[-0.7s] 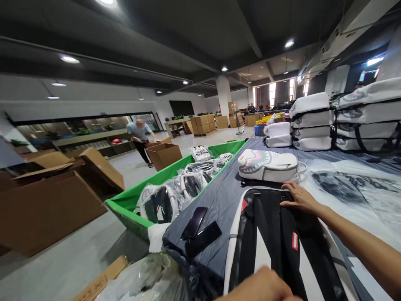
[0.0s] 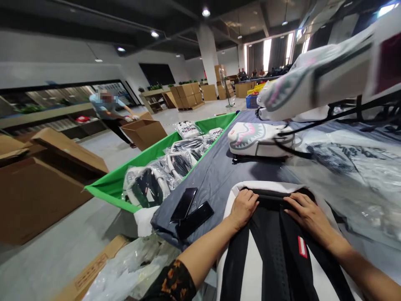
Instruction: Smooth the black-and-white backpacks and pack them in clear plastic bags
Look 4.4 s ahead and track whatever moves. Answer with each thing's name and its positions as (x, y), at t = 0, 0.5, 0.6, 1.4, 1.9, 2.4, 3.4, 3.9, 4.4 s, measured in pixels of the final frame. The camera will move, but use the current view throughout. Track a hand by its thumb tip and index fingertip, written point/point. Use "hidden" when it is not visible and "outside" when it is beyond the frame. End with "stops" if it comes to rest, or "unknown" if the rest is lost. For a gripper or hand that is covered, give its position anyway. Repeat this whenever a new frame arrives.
black-and-white backpack: (276, 251) (281, 245) (279, 238) (274, 230) (276, 242) (273, 236) (269, 242) (274, 217) (273, 219)
left hand: (257, 200)/(259, 197) (278, 197)/(269, 184) (285, 205)/(273, 188) (272, 187)/(268, 176) (282, 258)/(279, 252) (274, 238)/(274, 221) (287, 220)/(277, 198) (283, 220)/(284, 199) (285, 216)/(284, 197)
right hand: (287, 208)/(283, 198) (271, 190)/(276, 183) (273, 189)/(276, 182) (286, 180)/(282, 175) (268, 226)/(260, 215) (266, 254)/(263, 252) (286, 218)/(278, 207) (305, 170)/(308, 172) unknown

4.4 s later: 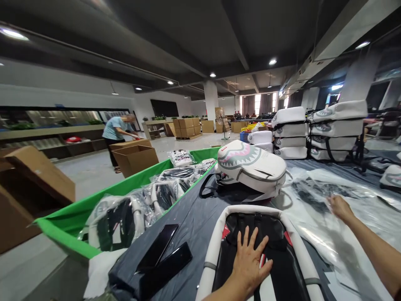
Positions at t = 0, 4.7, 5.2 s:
black-and-white backpack: (258, 266) outside outside
left hand: (270, 262)/(269, 237) outside outside

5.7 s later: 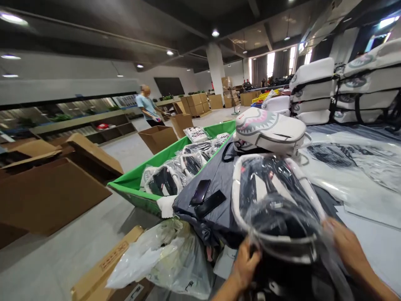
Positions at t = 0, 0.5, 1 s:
black-and-white backpack: (274, 205) (270, 194) (270, 194)
dark hang tag with barcode label: hidden (310, 277) outside
left hand: (256, 238)/(251, 235) (287, 272)/(285, 264) (305, 269)/(296, 272)

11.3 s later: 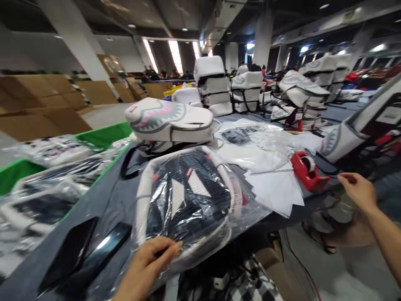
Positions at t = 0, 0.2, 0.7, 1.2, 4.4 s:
clear plastic bag: (194, 209) (196, 208) (197, 208) (200, 207) (187, 215)
strip of clear tape: hidden (325, 172) (300, 188) (254, 216) hidden
left hand: (185, 241)/(174, 262) (184, 241)/(173, 262) (188, 241)/(172, 263) (181, 241)/(178, 255) (158, 249)/(156, 256)
right hand: (336, 178)/(339, 180) (328, 172)/(329, 178) unknown

